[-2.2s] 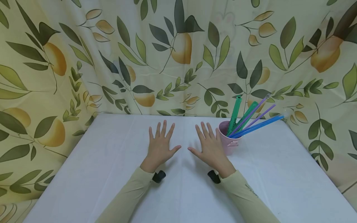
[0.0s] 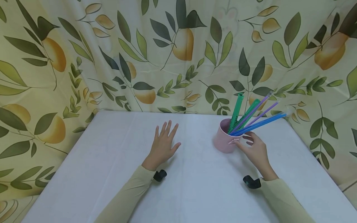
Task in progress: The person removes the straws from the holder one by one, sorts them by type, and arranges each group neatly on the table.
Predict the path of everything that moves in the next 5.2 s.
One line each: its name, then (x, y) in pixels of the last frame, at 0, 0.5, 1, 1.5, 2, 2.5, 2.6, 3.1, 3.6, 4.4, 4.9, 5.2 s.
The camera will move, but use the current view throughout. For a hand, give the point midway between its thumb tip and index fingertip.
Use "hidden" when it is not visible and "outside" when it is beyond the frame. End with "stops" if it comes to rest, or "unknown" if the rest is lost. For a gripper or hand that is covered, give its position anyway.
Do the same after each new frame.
thin blue straw: (258, 124) (258, 124) (258, 124) (258, 124) (258, 124) (258, 124) (258, 124) (258, 124) (258, 124) (257, 122) (255, 116) (259, 103)

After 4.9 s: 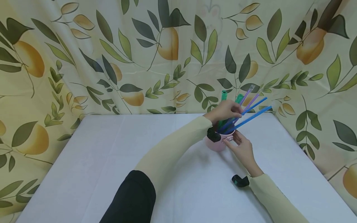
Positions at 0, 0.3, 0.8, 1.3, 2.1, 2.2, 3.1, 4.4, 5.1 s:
thin blue straw: (243, 113) (246, 100) (231, 91) (211, 99) (148, 144) (145, 146) (141, 151) stops
left hand: (248, 115) (251, 104) (239, 92) (218, 102) (161, 135) (156, 136) (151, 141) (148, 138) (178, 131)

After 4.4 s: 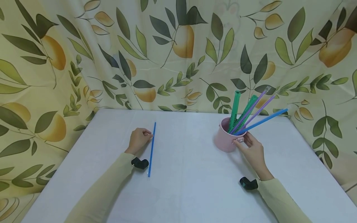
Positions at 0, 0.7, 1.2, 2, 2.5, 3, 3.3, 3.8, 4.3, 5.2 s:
thin blue straw: (261, 121) (261, 121) (261, 121) (261, 121) (261, 121) (260, 121) (259, 121) (252, 116) (251, 99) (210, 83)
left hand: (159, 135) (189, 129) (227, 125) (254, 125) (260, 126) (261, 125) (260, 125) (257, 119) (256, 103) (218, 81)

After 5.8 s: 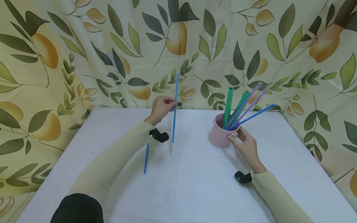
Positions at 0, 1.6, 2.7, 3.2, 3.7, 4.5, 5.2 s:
thin blue straw: (175, 108) (151, 140) (150, 141) (156, 138) stops
left hand: (183, 102) (159, 133) (157, 132) (160, 124) (174, 115) (200, 109) (224, 107)

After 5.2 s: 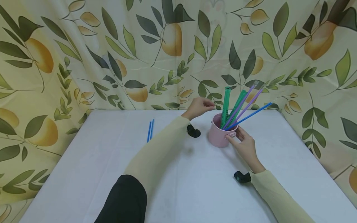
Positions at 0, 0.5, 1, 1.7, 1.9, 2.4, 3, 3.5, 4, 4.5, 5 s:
wide green straw: (225, 108) (225, 108) (225, 108) (225, 105) (225, 102) (221, 90) (205, 92) (188, 109) (167, 126) (140, 135) (126, 145)
left hand: (221, 107) (227, 108) (230, 110) (231, 108) (230, 103) (227, 88) (212, 90) (195, 106) (175, 119) (148, 128) (135, 137)

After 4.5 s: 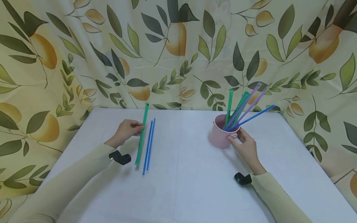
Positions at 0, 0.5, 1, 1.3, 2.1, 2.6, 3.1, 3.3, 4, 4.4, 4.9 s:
wide green straw: (142, 134) (128, 143) stops
left hand: (150, 127) (136, 136) (135, 137) (136, 137) (135, 136) (135, 132) (146, 127) (153, 123) (183, 114) (207, 114) (226, 113)

